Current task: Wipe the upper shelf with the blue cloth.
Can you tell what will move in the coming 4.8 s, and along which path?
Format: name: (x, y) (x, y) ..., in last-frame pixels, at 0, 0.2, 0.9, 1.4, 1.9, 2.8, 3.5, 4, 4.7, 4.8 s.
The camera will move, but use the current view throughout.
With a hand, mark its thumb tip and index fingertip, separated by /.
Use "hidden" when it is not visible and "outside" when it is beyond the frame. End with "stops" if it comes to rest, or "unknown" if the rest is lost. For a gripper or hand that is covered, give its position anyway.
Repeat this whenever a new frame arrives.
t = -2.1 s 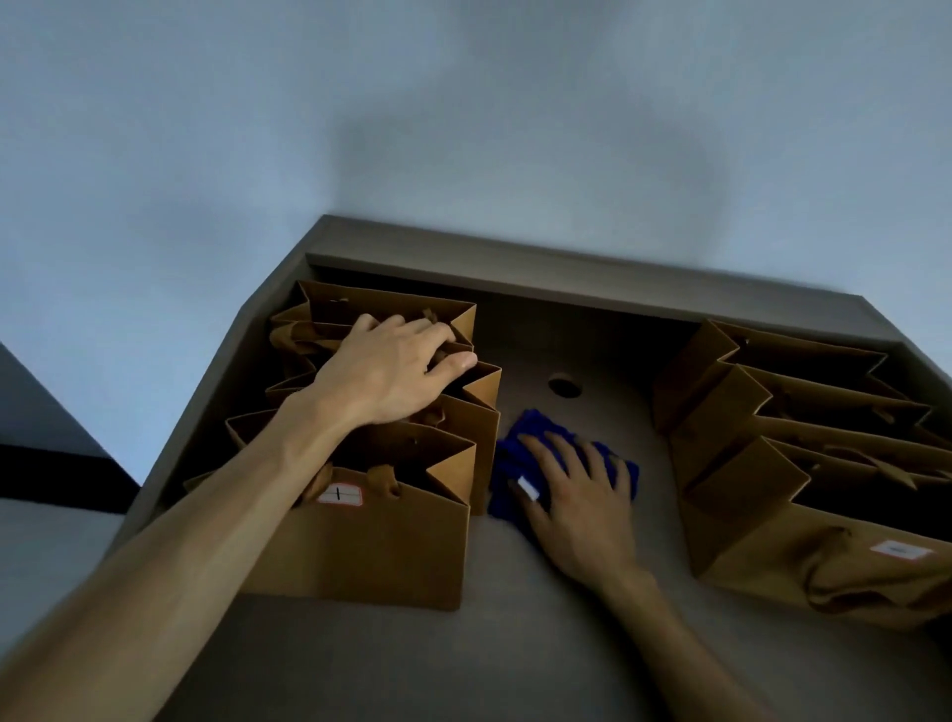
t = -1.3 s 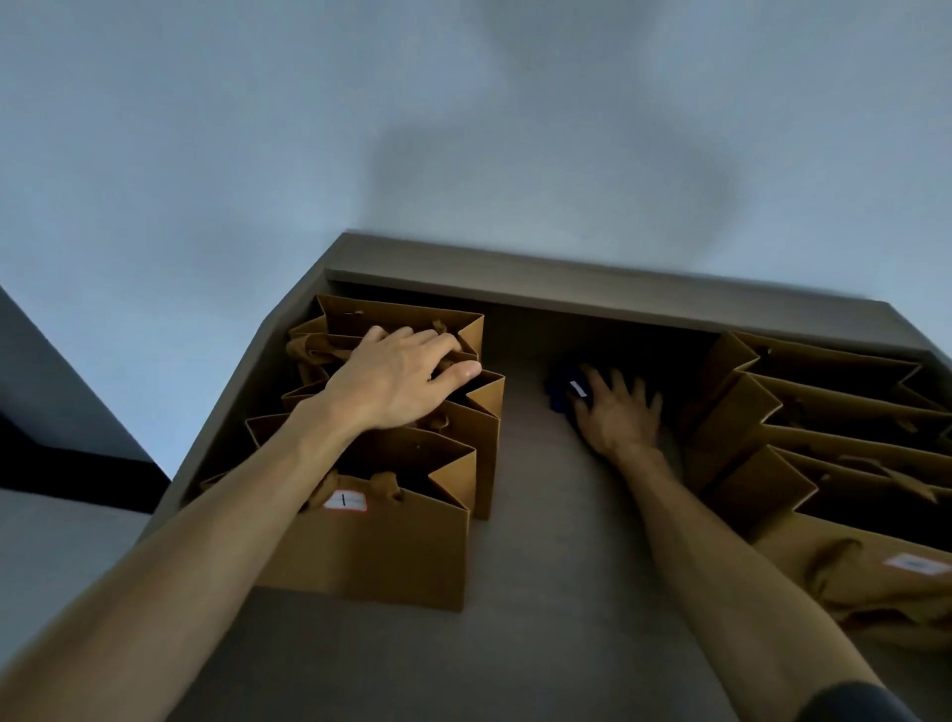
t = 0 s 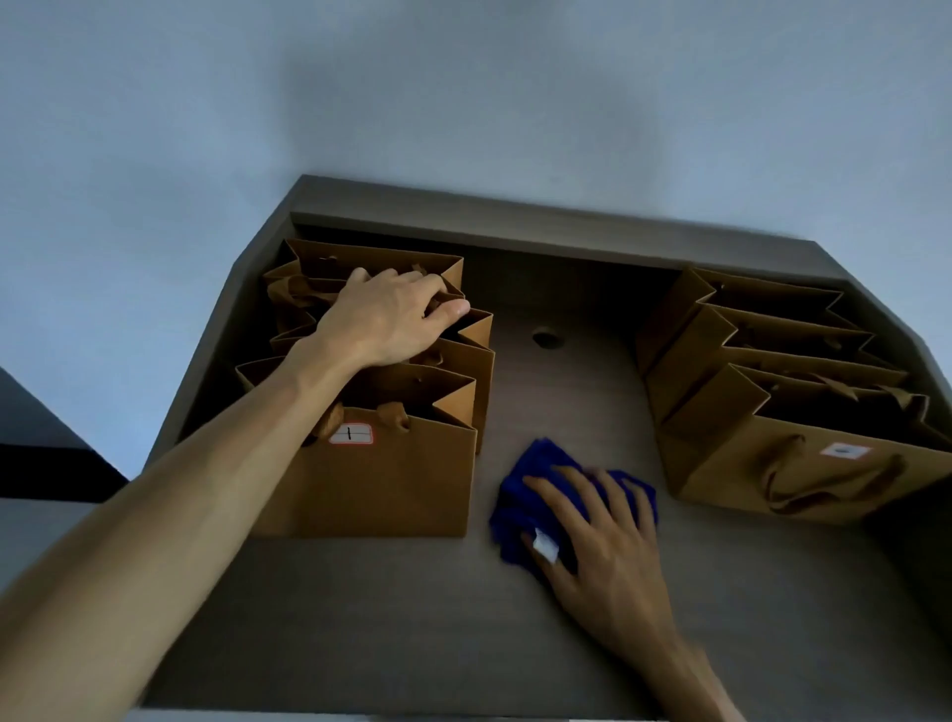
blue cloth: (562, 506) (559, 594) (545, 588) (544, 596) (547, 594) (547, 597) (543, 596) (424, 586) (412, 575) (387, 586)
brown paper bag labeled 1: (364, 462) (364, 462) (364, 462) (364, 462) (364, 462) (592, 441) stops
brown paper bag labeled 2: (405, 362) (405, 363) (446, 367) (587, 372) (615, 344) stops
brown paper bag labeled 3: (372, 274) (374, 272) (416, 269) (547, 276) (586, 288) stops
left hand: (462, 297)/(444, 296) (464, 298)/(444, 297) (490, 299)/(503, 293) (640, 307)/(650, 295) (529, 307)/(540, 300) (607, 362)/(628, 350) (616, 361)/(638, 348) (554, 354)/(568, 321) (495, 614)/(486, 543) (470, 627)/(467, 556)
right hand: (524, 548)/(533, 482) (513, 646)/(510, 553) (496, 636)/(491, 544) (501, 641)/(492, 567) (495, 653)/(492, 563) (495, 651)/(493, 562) (493, 653)/(489, 568) (384, 652)/(372, 560) (545, 517)/(538, 497) (555, 517)/(550, 501)

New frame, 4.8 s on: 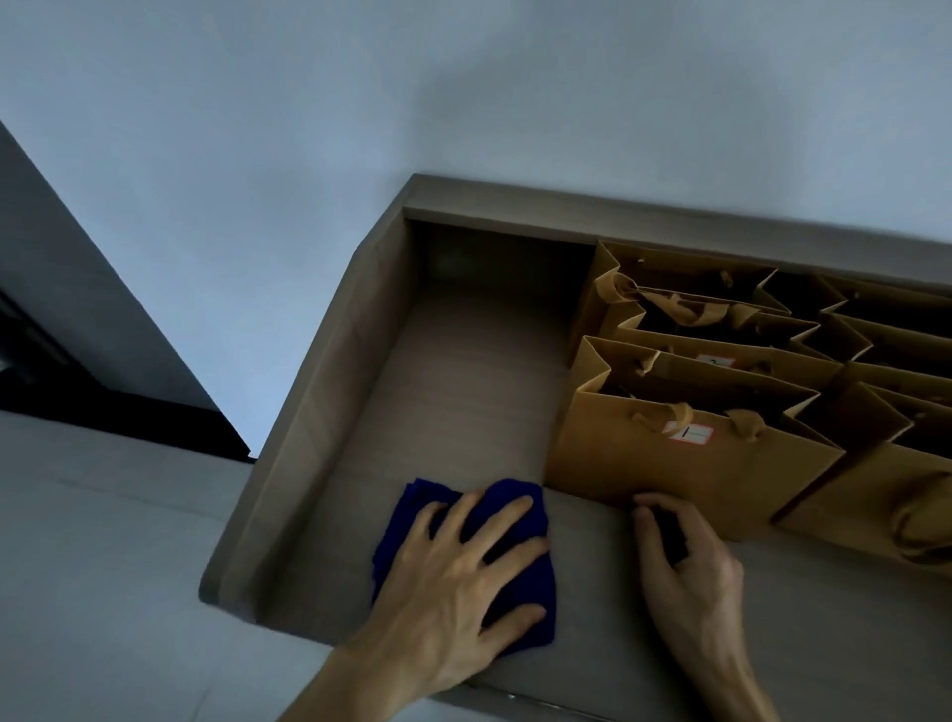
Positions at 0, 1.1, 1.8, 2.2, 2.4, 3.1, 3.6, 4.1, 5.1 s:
blue cloth: (464, 560) (467, 427) (441, 505) (494, 370) (479, 414) (497, 331) (453, 317) (427, 405) (421, 434)
left hand: (541, 613)/(542, 546) (547, 452)/(521, 390) (515, 517)/(501, 452) (548, 378)/(538, 335) (533, 435)/(529, 380) (548, 334)/(542, 304) (494, 316)/(488, 288) (475, 408)/(467, 367) (472, 441)/(468, 396)
right hand: (636, 522)/(632, 505) (573, 541)/(567, 532) (580, 537)/(571, 526) (581, 530)/(574, 525) (579, 530)/(572, 524) (577, 526)/(573, 522) (577, 525)/(574, 523) (581, 532)/(573, 524) (582, 541)/(578, 528)

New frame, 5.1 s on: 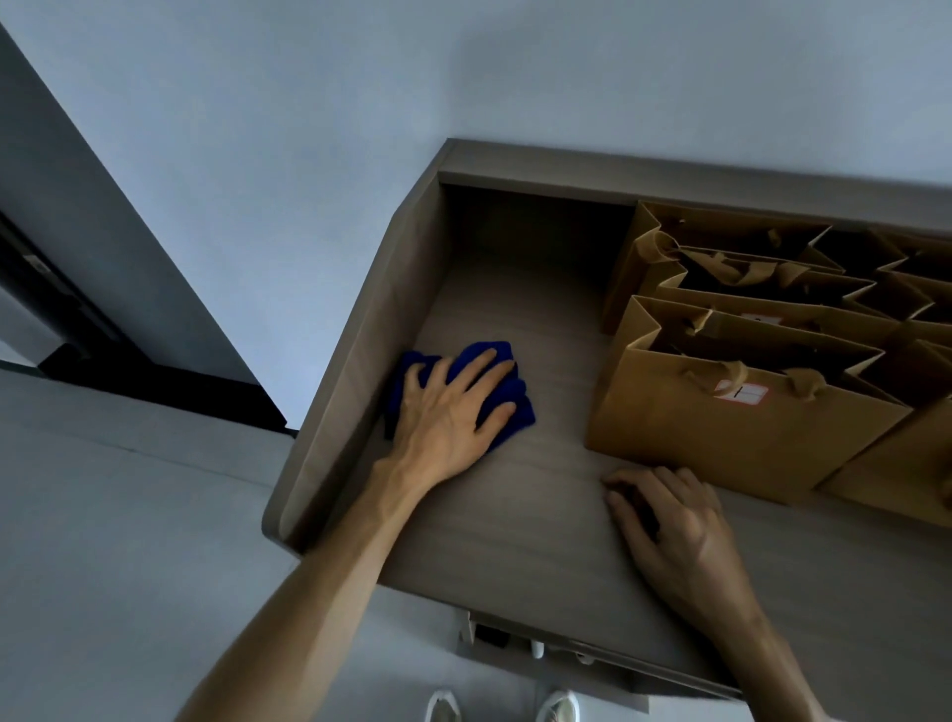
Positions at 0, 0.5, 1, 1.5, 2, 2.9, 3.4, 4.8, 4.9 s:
blue cloth: (458, 395) (437, 502) (435, 502) (557, 540) (761, 600) (764, 594) (816, 612) stops
brown paper bag labeled 1: (732, 403) (732, 403) (732, 403) (732, 403) (732, 403) (732, 403) (732, 406) (510, 394) (510, 394)
left hand: (508, 402)/(503, 359) (478, 486)/(483, 441) (376, 440)/(393, 412) (487, 433)/(499, 412) (589, 496)/(595, 479) (692, 392)/(695, 371) (749, 388)/(759, 357) (695, 280)/(696, 274) (732, 285)/(732, 273)
right hand: (617, 497)/(613, 486) (602, 499)/(596, 486) (368, 527)/(378, 474) (523, 564)/(519, 497) (744, 577)/(733, 525) (746, 548)/(729, 527) (789, 579)/(767, 555) (736, 491)/(713, 475) (712, 486)/(696, 469)

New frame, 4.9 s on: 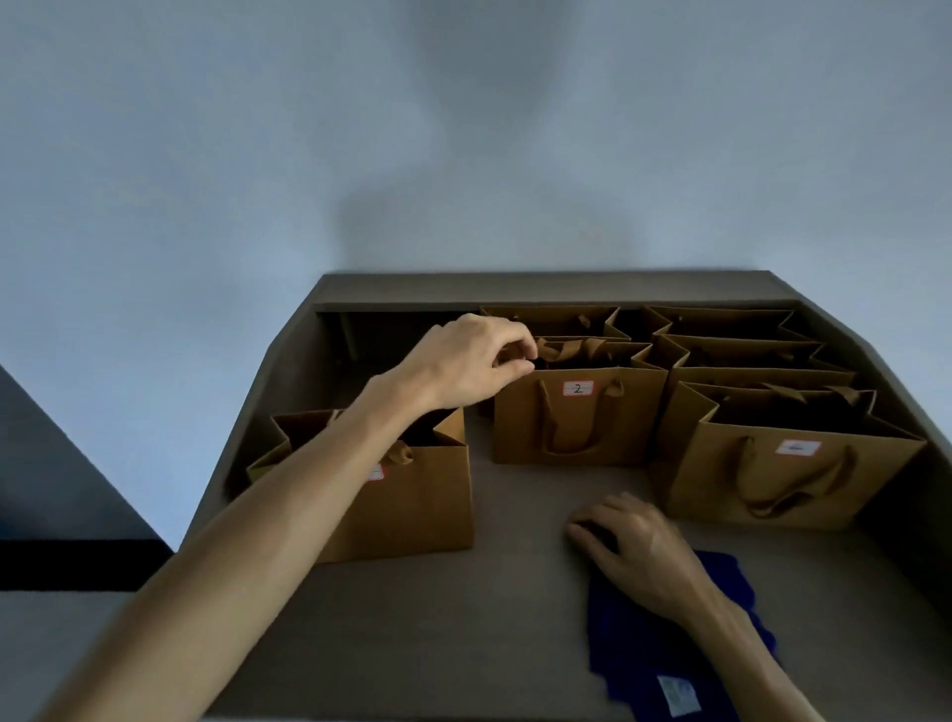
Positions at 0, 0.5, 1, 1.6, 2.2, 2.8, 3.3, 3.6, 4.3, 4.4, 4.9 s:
brown paper bag labeled 2: (577, 402) (554, 401) (394, 394) (405, 389) stops
brown paper bag labeled 3: (553, 330) (553, 330) (553, 330) (547, 361) (524, 362) (390, 350) (370, 347) stops
brown paper bag labeled 4: (781, 457) (781, 457) (781, 457) (781, 457) (781, 457) (781, 457) (781, 457) (781, 457) (716, 444) (687, 443) (602, 445)
left hand: (533, 363)/(535, 354) (521, 365)/(521, 359) (350, 374)/(351, 375) (502, 332)/(505, 331) (518, 326)/(518, 321) (363, 336)/(369, 334) (525, 329)/(528, 327) (709, 396)/(713, 392) (665, 398)/(659, 398) (636, 401)/(628, 403) (556, 403)/(540, 407)
right hand: (570, 530)/(561, 518) (583, 527)/(571, 522) (583, 528)/(567, 525) (578, 520)/(568, 523) (581, 520)/(569, 518) (578, 527)/(566, 525) (582, 519)/(571, 523) (614, 560)/(609, 566) (629, 574)/(621, 575) stops

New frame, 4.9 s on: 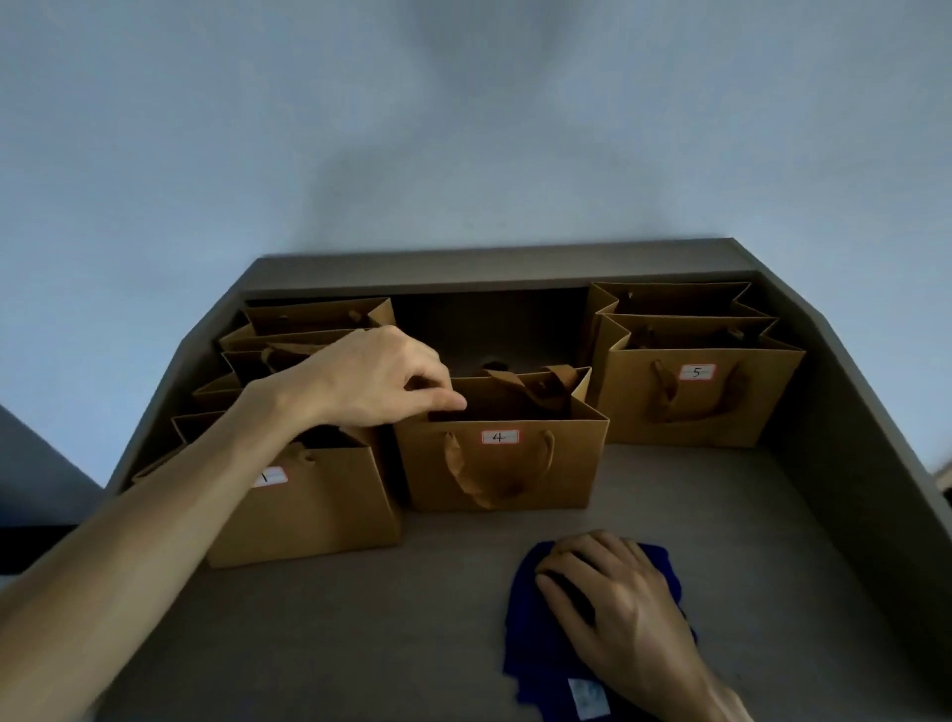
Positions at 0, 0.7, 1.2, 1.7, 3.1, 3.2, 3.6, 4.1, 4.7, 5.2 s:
brown paper bag labeled 4: (500, 447) (480, 465) stops
brown paper bag labeled 5: (692, 384) (690, 385) (617, 348) (505, 361) (512, 382) stops
brown paper bag labeled 7: (674, 310) (674, 310) (674, 310) (674, 310) (669, 339) (669, 339) (615, 334) (500, 324) (459, 320) (459, 320)
left hand: (462, 399)/(454, 401) (665, 356)/(662, 346) (553, 325)/(558, 321) (457, 350)/(463, 346) (625, 310)/(629, 294) (633, 316)/(627, 305) (571, 305)/(564, 299) (454, 319)/(454, 317) (408, 400)/(428, 390) (271, 524)/(305, 515)
right hand: (543, 578)/(537, 573) (543, 569)/(539, 565) (544, 571)/(541, 569) (544, 569)/(536, 568) (563, 548)/(539, 566) (563, 545)/(537, 569) (550, 553)/(536, 556) (547, 554)/(531, 562) (540, 524)/(538, 507) (651, 401)/(623, 400)

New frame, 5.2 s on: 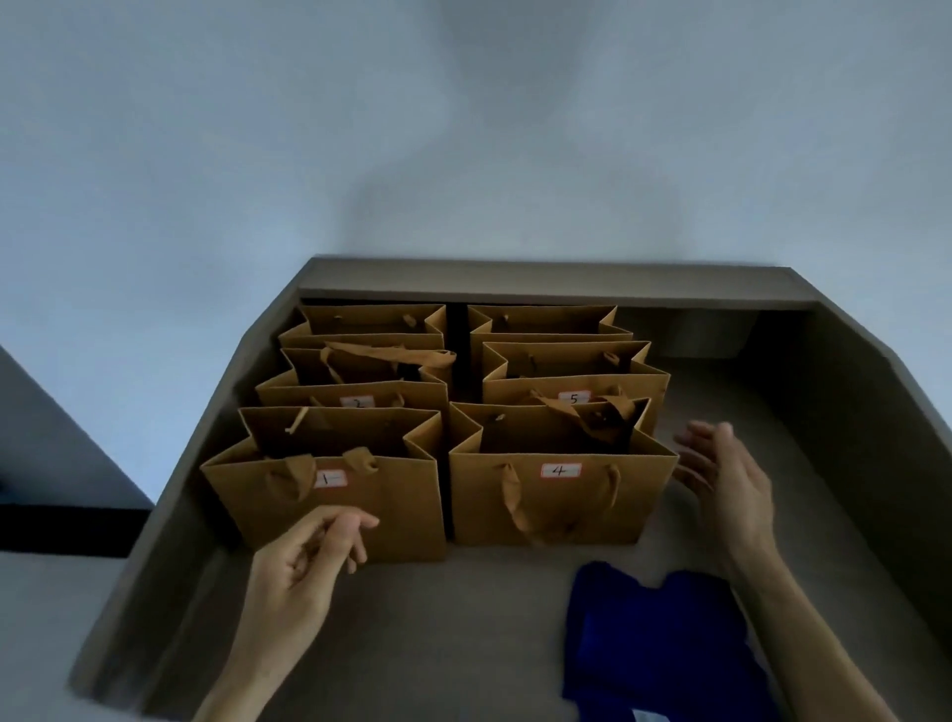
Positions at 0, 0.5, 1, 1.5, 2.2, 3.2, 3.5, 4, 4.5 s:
blue cloth: (662, 649) (662, 649) (662, 649) (664, 676) (667, 675) (626, 315) (610, 279) (557, 217) (542, 290)
left hand: (351, 528)/(372, 520) (298, 493)/(347, 517) (353, 509)/(384, 533) (660, 703)/(660, 664) (668, 676)/(679, 608) (609, 314)/(618, 259) (595, 258)/(610, 240) (532, 182)/(534, 138) (496, 314)/(510, 298)
right hand: (719, 428)/(684, 424) (650, 384)/(606, 391) (642, 384)/(610, 386) (718, 547)/(696, 531) (722, 587)/(712, 574) (752, 170)/(725, 124) (702, 105)/(664, 65) (640, 169)/(634, 156) (607, 309)/(595, 289)

